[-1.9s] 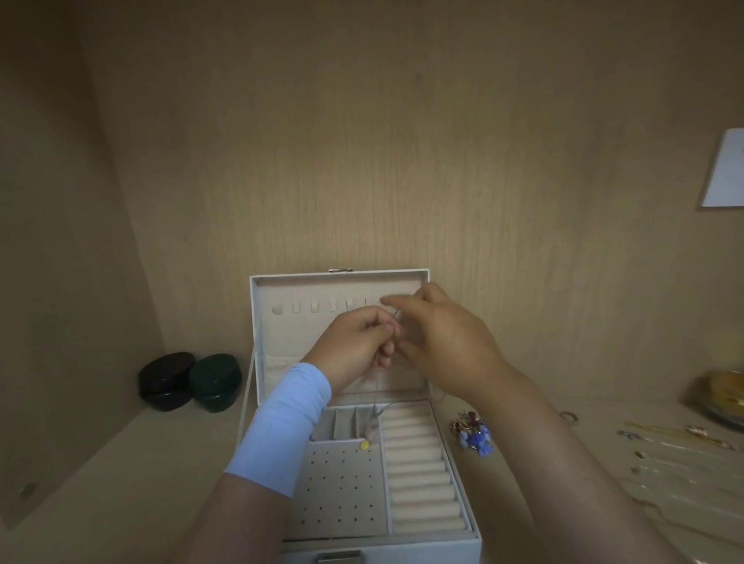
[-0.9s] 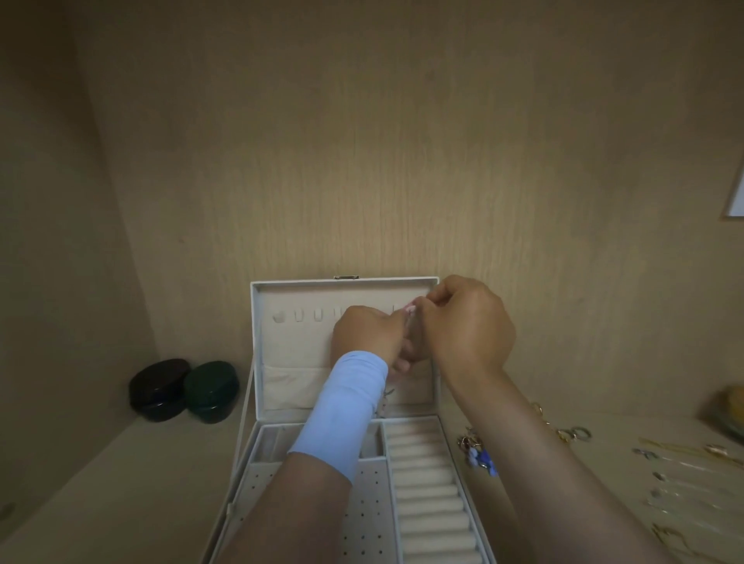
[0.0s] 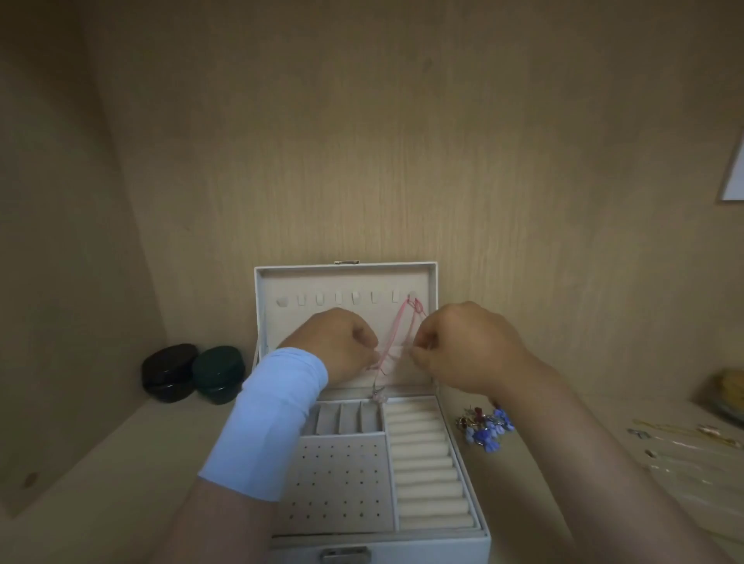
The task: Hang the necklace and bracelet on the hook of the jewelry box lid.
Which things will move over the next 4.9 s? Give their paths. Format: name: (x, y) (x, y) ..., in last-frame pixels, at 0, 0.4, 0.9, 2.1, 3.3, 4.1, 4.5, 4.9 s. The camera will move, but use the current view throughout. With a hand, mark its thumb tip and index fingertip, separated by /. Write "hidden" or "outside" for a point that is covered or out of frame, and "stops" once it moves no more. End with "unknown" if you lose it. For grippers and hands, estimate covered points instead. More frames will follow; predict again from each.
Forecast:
red cord necklace: (398, 331) (402, 327) (397, 335) (405, 311) (410, 315) (413, 315) (410, 313) (411, 308)
left hand: (379, 355)/(379, 346) (385, 382)/(373, 384) (376, 339)/(377, 326) (397, 335)/(353, 363) (409, 365)/(410, 338) (399, 357)/(395, 340) (393, 347)/(385, 337) (403, 352)/(411, 346)
right hand: (412, 345)/(415, 349) (383, 403)/(384, 393) (413, 316)/(411, 310) (398, 340)/(387, 343) (447, 312)/(418, 314) (418, 340)/(415, 343) (413, 362)/(389, 355) (429, 334)/(398, 334)

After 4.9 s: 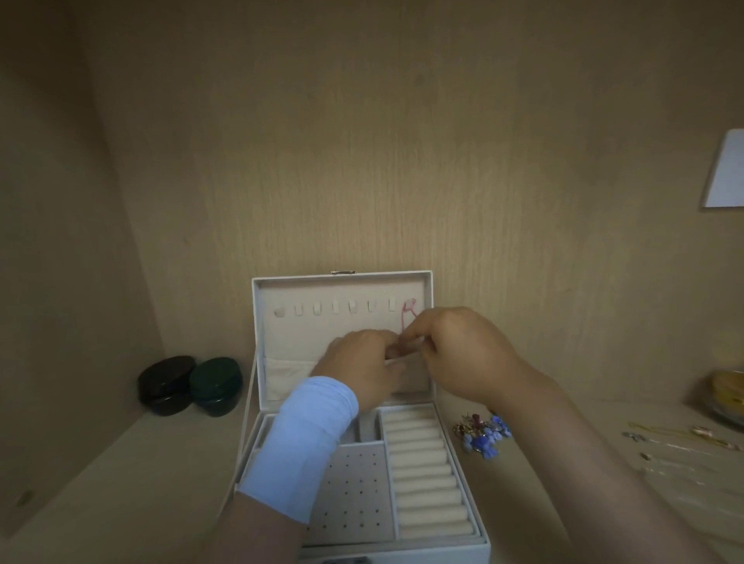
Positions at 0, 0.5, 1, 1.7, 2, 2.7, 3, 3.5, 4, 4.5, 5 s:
thin silver pendant necklace: hidden hidden hidden outside outside outside outside outside (664, 513) (518, 385) (381, 354)
left hand: (400, 360)/(407, 354) (397, 374)/(406, 361) (375, 360)/(370, 340) (371, 345)/(372, 324) (419, 389)/(416, 346) (415, 348)/(418, 317) (550, 412)/(562, 394) (608, 530)/(606, 535) (584, 444)/(599, 469) (434, 326)/(430, 342) (343, 356)/(352, 359)
right hand: (426, 343)/(395, 343) (423, 346)/(408, 350) (414, 365)/(394, 351) (412, 367)/(383, 352) (427, 342)/(409, 340) (479, 340)/(454, 337) (603, 383)/(568, 381) (666, 546)/(642, 529) (628, 486)/(632, 504) (514, 368)/(526, 390) (398, 329)/(393, 358)

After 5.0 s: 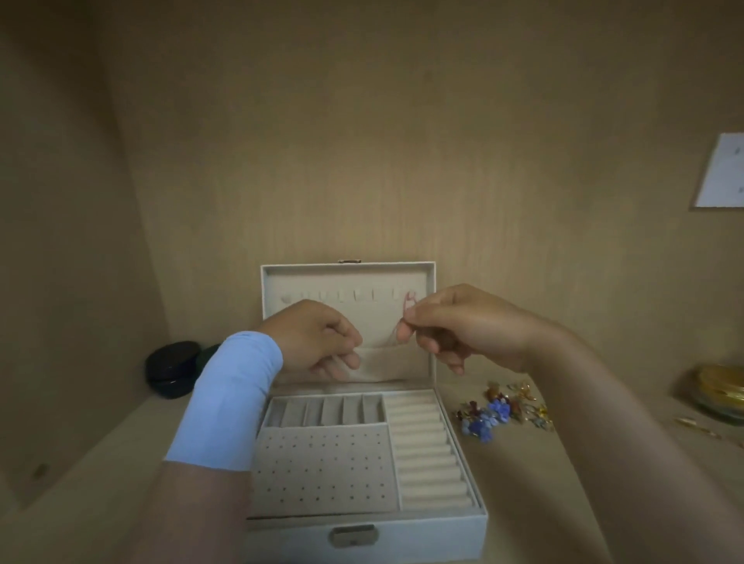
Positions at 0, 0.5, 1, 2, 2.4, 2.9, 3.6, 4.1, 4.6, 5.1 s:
thin silver pendant necklace: (389, 337) (370, 350) (371, 353) (389, 350) (385, 331) (427, 358) (392, 323) (394, 323) (384, 317) (385, 342)
left hand: (350, 341)/(358, 344) (363, 304)/(373, 303) (365, 308)/(369, 309) (359, 313)/(378, 314) (330, 352)/(339, 365) (379, 295)/(396, 295) (362, 287)/(358, 311) (376, 292)/(378, 308) (361, 297)/(367, 313) (362, 322)/(367, 339)
right hand: (405, 315)/(399, 342) (376, 333)/(368, 333) (375, 334)/(371, 346) (392, 314)/(412, 339) (441, 310)/(426, 330) (399, 305)/(390, 323) (410, 317)/(394, 348) (422, 277)/(413, 284) (411, 275)/(409, 282) (408, 307)/(408, 315)

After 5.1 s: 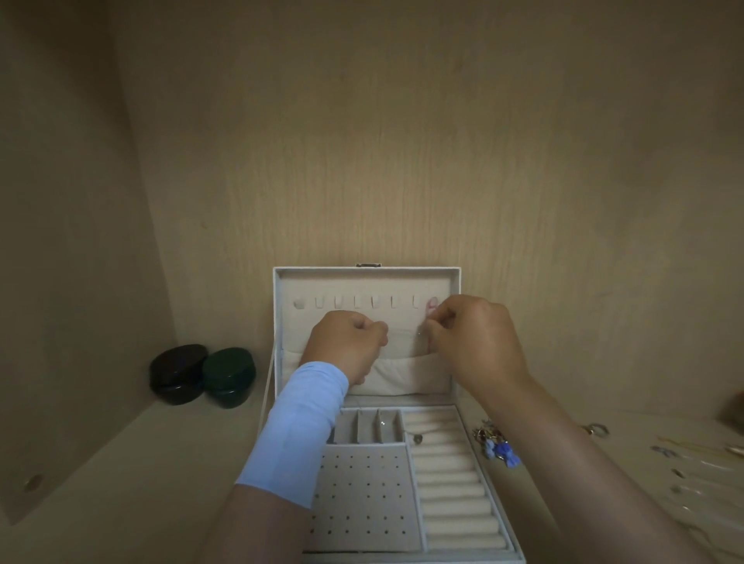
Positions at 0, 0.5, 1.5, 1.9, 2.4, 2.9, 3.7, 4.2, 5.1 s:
thin silver pendant necklace: (407, 355) (426, 378) (412, 324) (410, 324) (418, 327) (423, 325) (419, 320) stops
left hand: (380, 331)/(385, 350) (424, 321)/(427, 319) (397, 304)/(402, 331) (410, 338)/(411, 358) (432, 370)/(432, 380) (436, 344)/(445, 349) (401, 337)/(405, 339) (404, 373)/(398, 373) (584, 399)/(578, 394)
right hand: (429, 315)/(429, 324) (410, 314)/(408, 327) (432, 289)/(431, 295) (427, 312)/(429, 309) (414, 339)/(417, 365) (426, 312)/(430, 334) (429, 311)/(430, 326) (413, 337)/(407, 337) (623, 430)/(608, 422)

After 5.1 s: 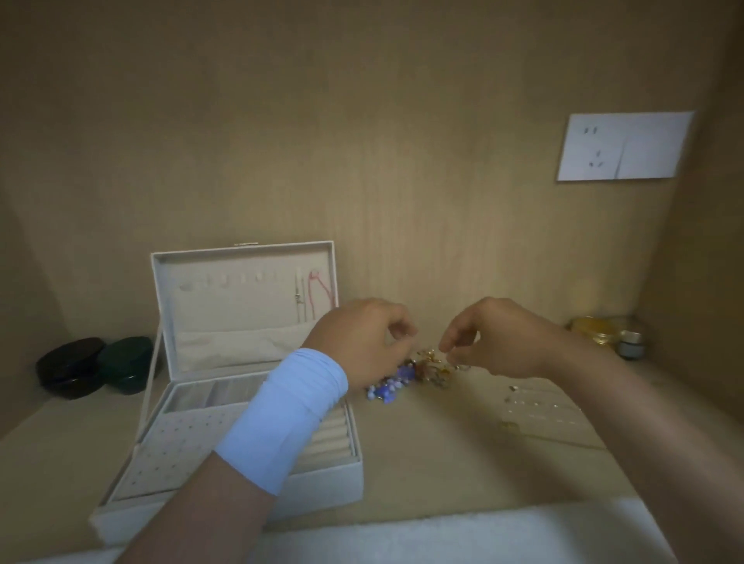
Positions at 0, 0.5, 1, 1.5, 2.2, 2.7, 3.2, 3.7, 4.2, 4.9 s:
gold chain necklace: (556, 440) (528, 432) (514, 430) (462, 368) (253, 301) (238, 315) (243, 336) (251, 308) (262, 298) (265, 285)
left hand: (414, 337)/(414, 334) (514, 431)/(518, 426) (493, 397)/(493, 408) (410, 300)/(413, 312) (245, 312)/(257, 316) (215, 330)/(219, 343) (269, 287)/(279, 309) (252, 272)/(253, 284) (251, 283)/(248, 295) (255, 299)/(259, 315)
right hand: (449, 357)/(440, 353) (535, 446)/(519, 435) (518, 434)/(526, 437) (462, 345)/(458, 360) (277, 276)/(295, 299) (296, 278)/(288, 292) (264, 294)/(267, 317) (282, 316)/(279, 334) (287, 263)/(284, 277) (289, 281)/(290, 290)

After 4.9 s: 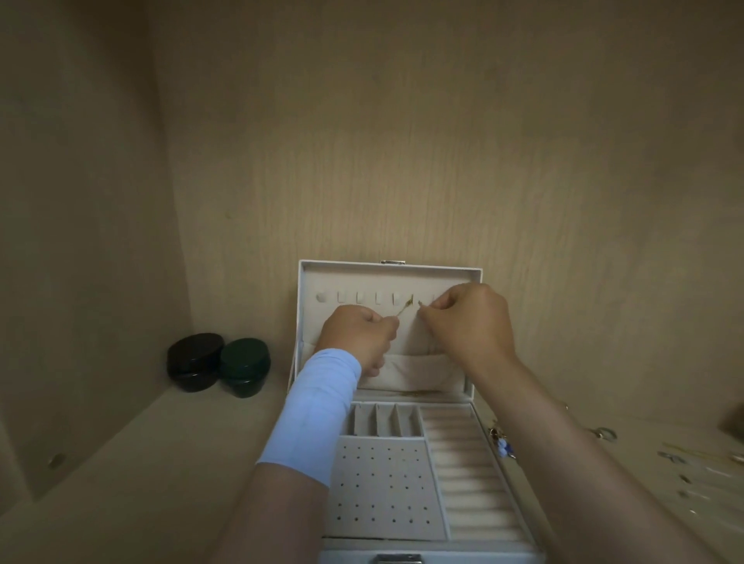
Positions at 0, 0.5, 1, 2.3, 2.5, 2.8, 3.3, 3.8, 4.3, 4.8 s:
gold chain necklace: (407, 308) (416, 316) (422, 313) (413, 326) (413, 316) (414, 319) stops
fine pale chain necklace: hidden hidden hidden hidden hidden hidden hidden hidden (711, 519) (703, 481)
left hand: (390, 321)/(391, 340) (422, 364)/(423, 377) (443, 343)/(444, 346) (405, 368)/(403, 367) (406, 369)/(405, 365) (408, 353)/(406, 346) (520, 375)/(518, 373) (716, 502)/(719, 502) (695, 489)/(677, 495) (673, 447)/(690, 473)
right hand: (427, 307)/(428, 317) (410, 337)/(407, 349) (430, 315)/(430, 329) (415, 315)/(409, 316) (411, 342)/(405, 335) (418, 354)/(404, 352) (555, 376)/(546, 374) (735, 507)/(736, 517) (721, 522)/(711, 514) (717, 475)/(725, 492)

